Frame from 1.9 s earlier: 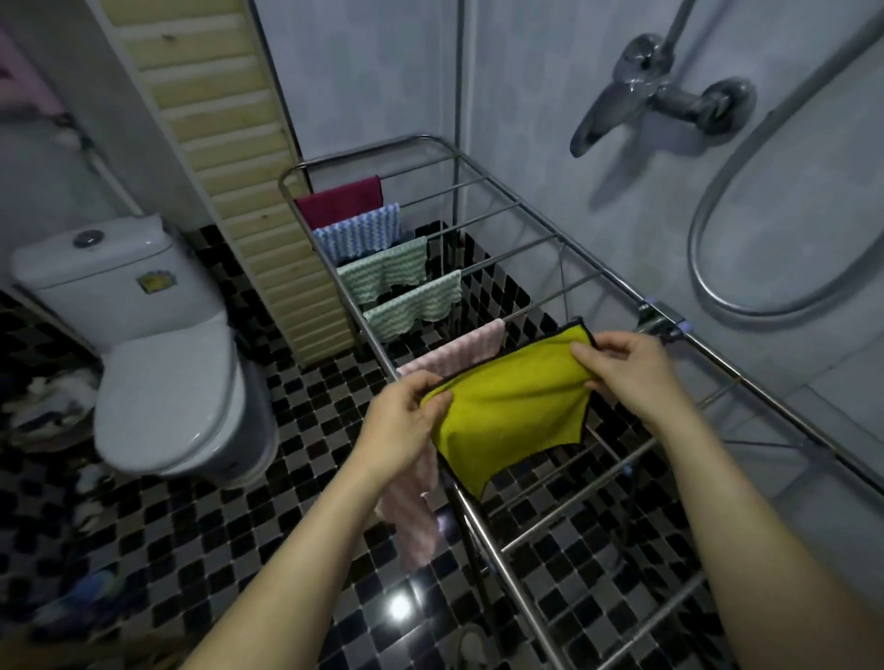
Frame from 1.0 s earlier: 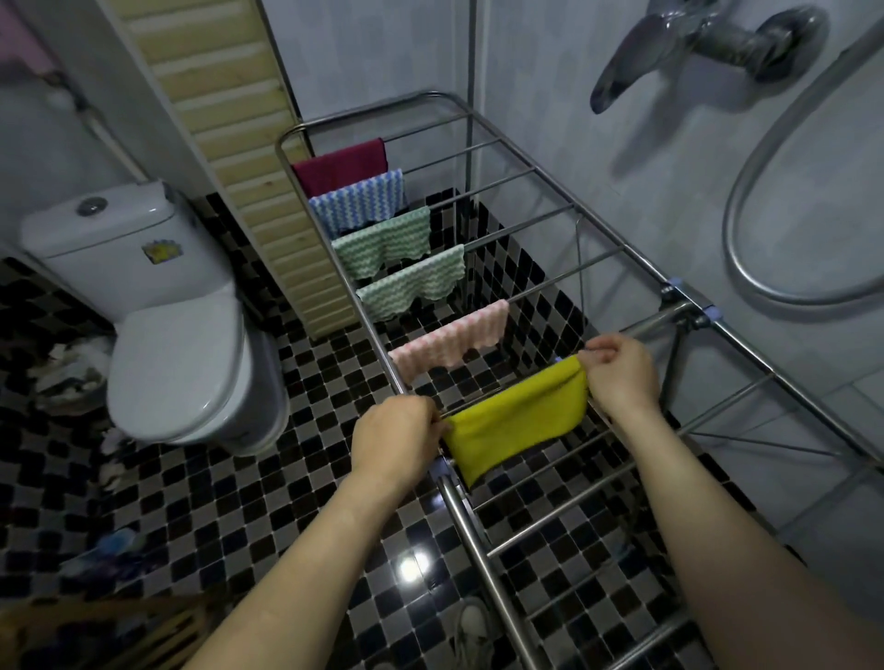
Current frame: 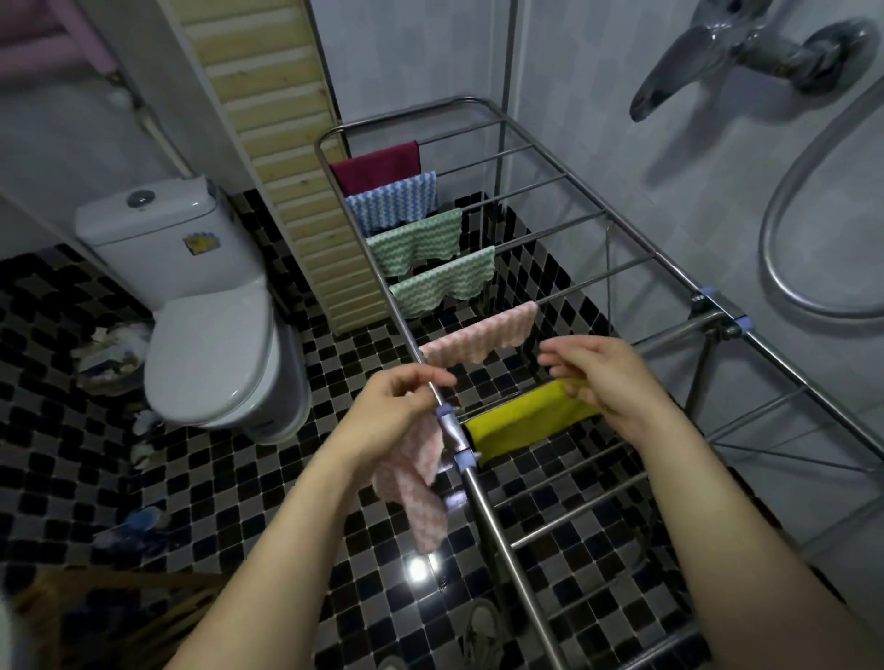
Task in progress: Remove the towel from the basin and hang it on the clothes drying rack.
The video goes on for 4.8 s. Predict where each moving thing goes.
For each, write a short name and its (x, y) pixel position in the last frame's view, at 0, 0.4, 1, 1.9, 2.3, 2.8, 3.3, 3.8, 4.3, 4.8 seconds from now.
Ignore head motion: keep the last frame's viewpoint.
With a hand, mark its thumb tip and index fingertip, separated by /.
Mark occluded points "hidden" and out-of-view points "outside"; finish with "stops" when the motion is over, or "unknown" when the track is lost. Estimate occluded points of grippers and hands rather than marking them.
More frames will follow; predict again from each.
pink and white zigzag towel: (417, 477) (348, 503) (241, 573) (667, 642) (604, 549) (593, 548) (602, 543) (604, 550) (578, 568) (591, 589)
left hand: (435, 394)/(457, 387) (401, 398)/(408, 351) (300, 419)/(331, 401) (581, 575)/(579, 584) (521, 478)/(526, 480) (540, 537)/(533, 527) (543, 527)/(535, 524) (544, 539)/(546, 519) (530, 540)/(533, 524) (288, 531)/(308, 512)
right hand: (553, 343)/(538, 343) (389, 416)/(380, 387) (387, 437)/(366, 436) (726, 504)/(706, 513) (645, 469)/(652, 477) (611, 489)/(595, 467) (638, 464)/(631, 447) (623, 473)/(605, 465) (602, 494)/(583, 476) (346, 469)/(332, 472)

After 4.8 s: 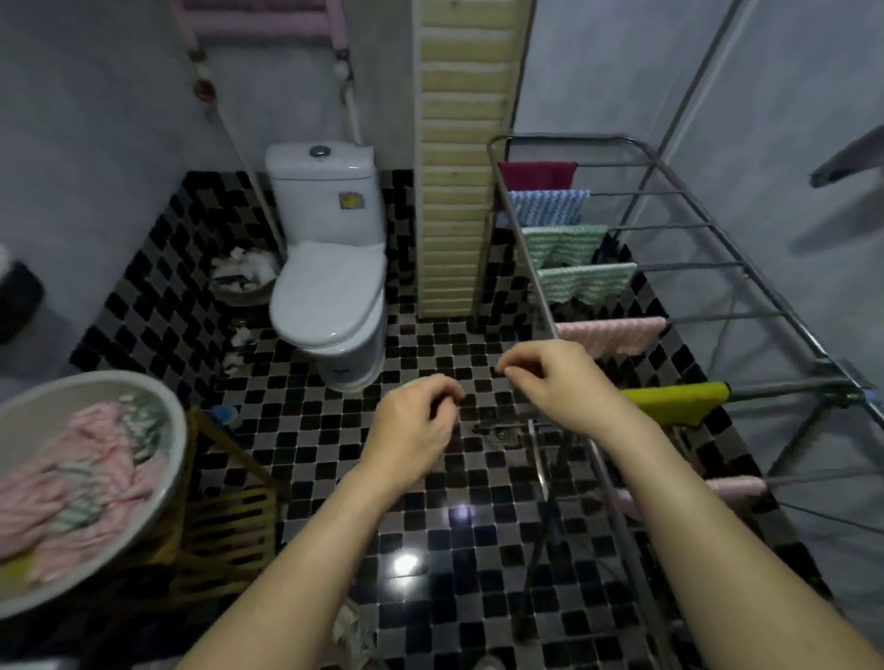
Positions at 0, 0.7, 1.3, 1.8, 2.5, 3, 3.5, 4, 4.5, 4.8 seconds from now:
green and white zigzag towel: (76, 514) (76, 514) (76, 514) (65, 504) (46, 510) outside (69, 402) (187, 412) (458, 441) (555, 442)
pink and white zigzag towel: hidden hidden hidden (64, 465) (5, 436) outside (59, 322) (211, 376) (555, 426) (732, 505)
left hand: (455, 395)/(470, 388) (37, 451)/(57, 434) (112, 510)/(101, 496) (8, 491)/outside outside outside (22, 324)/(37, 338) (215, 343)/(213, 356) (511, 361)/(496, 368) (625, 385)/(630, 389)
right hand: (506, 365)/(491, 367) (102, 402)/(96, 394) (129, 502)/(124, 502) (75, 433)/(62, 434) outside (19, 370)/outside (103, 336)/(66, 320) (207, 375)/(200, 315) (571, 371)/(571, 380) (695, 429)/(666, 380)

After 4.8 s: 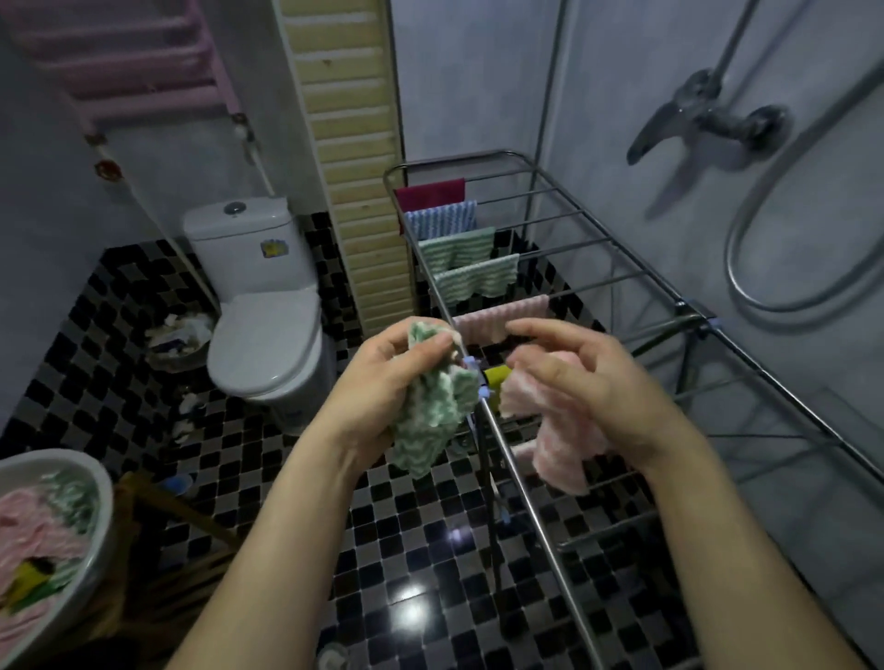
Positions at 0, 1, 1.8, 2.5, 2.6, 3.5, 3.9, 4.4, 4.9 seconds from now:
green and white zigzag towel: (432, 405) (616, 447) (597, 497) (621, 508) (618, 527) (625, 528) (632, 524) (627, 532) (627, 532)
pink and white zigzag towel: (555, 419) (770, 533) (700, 539) (696, 532) (701, 525) (718, 559) (719, 558) (784, 574) (797, 618)
left hand: (457, 339)/(462, 342) (554, 399)/(578, 406) (549, 482)/(583, 456) (589, 548)/(580, 543) (592, 544)/(579, 540) (590, 581)/(567, 559) (591, 545)/(581, 536) (624, 511)/(625, 518) (729, 558)/(725, 513)
right hand: (511, 362)/(500, 334) (675, 417)/(652, 425) (655, 464)/(650, 471) (660, 442)/(656, 436) (679, 445)/(681, 429) (711, 488)/(708, 473) (712, 495)/(700, 476) (750, 504)/(739, 480) (807, 619)/(788, 489)

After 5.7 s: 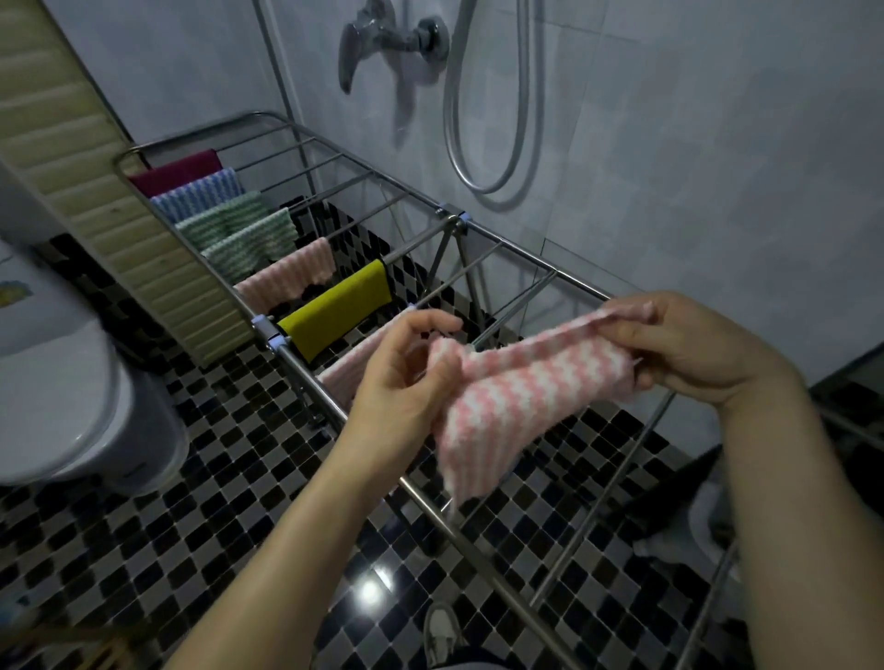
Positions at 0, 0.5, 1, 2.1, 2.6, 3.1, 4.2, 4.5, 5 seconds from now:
pink and white zigzag towel: (525, 395) (476, 435) (490, 461) (474, 465) (429, 493) stops
left hand: (457, 351)/(464, 331) (427, 457)/(441, 454) (477, 476)/(458, 481) (468, 481)/(458, 487) (276, 411)/(288, 417) outside outside outside outside
right hand: (595, 333)/(576, 340) (499, 382)/(508, 384) (509, 415)/(501, 406) (502, 425)/(485, 420) (286, 371)/(279, 378) outside outside outside outside

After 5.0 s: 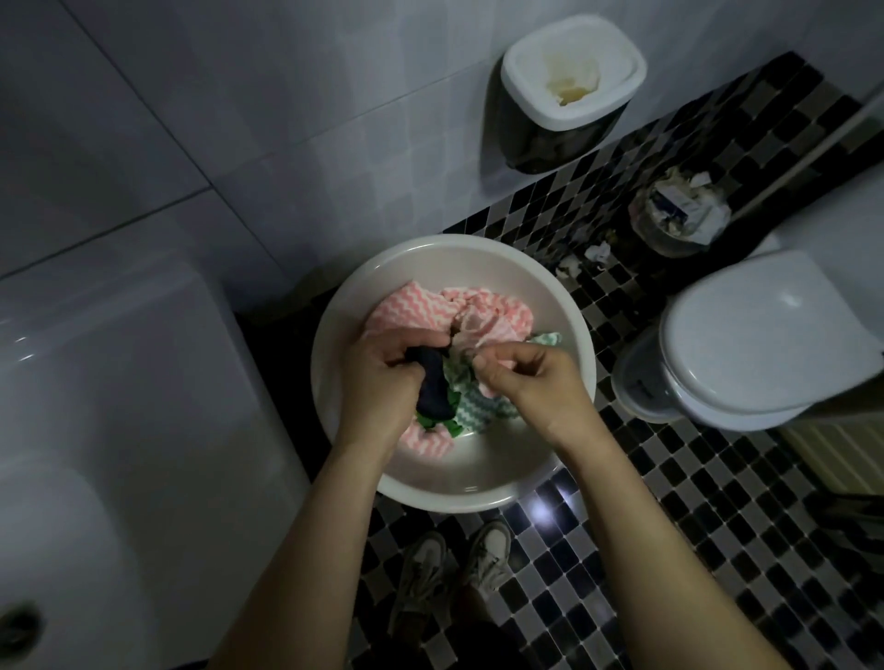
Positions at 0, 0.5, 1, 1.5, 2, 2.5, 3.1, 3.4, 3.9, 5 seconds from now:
yellow towel with dark back: (430, 383) (463, 369) (435, 528) (399, 493) (306, 565) hidden hidden hidden hidden hidden
pink and white zigzag towel: (486, 338) (548, 301) (574, 309) (560, 327) (475, 311) (845, 508) hidden hidden hidden hidden
left hand: (409, 379)/(445, 342) (469, 258)/(525, 215) (566, 272)/(579, 278) (498, 152)/(440, 258) (516, 125)/(536, 197) unknown
right hand: (474, 361)/(470, 358) (484, 309)/(506, 326) (626, 297)/(651, 235) (667, 320)/(693, 358) (504, 373)/(511, 280) unknown

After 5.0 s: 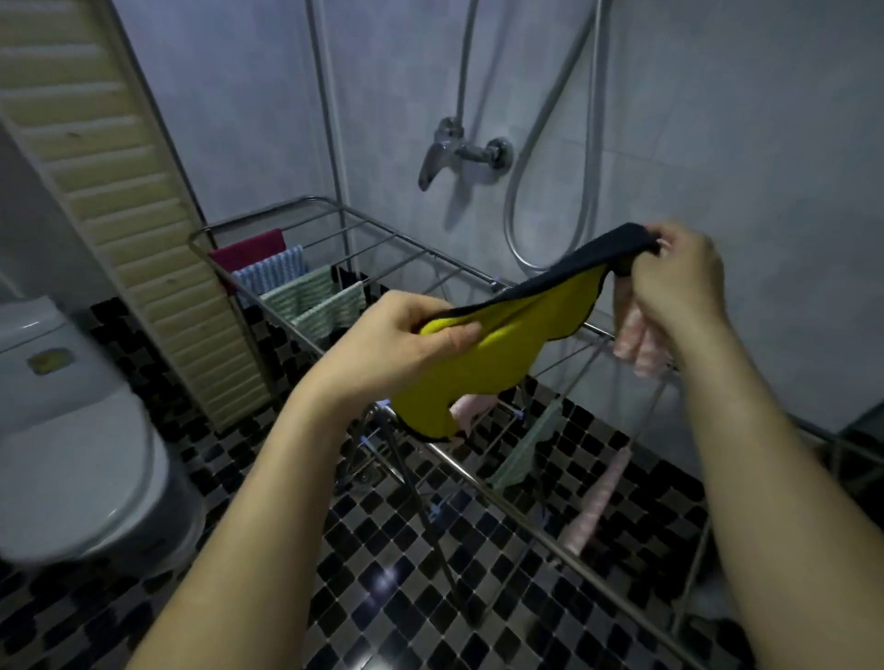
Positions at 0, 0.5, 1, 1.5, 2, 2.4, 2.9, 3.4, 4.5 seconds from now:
yellow towel with dark back: (504, 332) (747, 449) (846, 520) (686, 520) (695, 498) (711, 561) (710, 530) (704, 524) (722, 540)
pink and white zigzag towel: (641, 338) (813, 408) outside (764, 481) (744, 457) (736, 464) (759, 515) (771, 487) (789, 559)
left hand: (481, 326)/(479, 339) (735, 411)/(755, 414) (827, 534)/(838, 534) (646, 508)/(649, 502) (653, 580)/(664, 523) (648, 573)/(655, 546) (709, 605)/(692, 590) (710, 619)/(691, 594) (688, 551)/(676, 511)
right hand: (648, 255)/(627, 231) (805, 322)/(814, 337) outside/(883, 399) (766, 423)/(745, 409) (734, 391)/(740, 414) (748, 427)/(731, 414) (728, 458)/(735, 461) (748, 423)/(751, 436) (764, 481)/(758, 492)

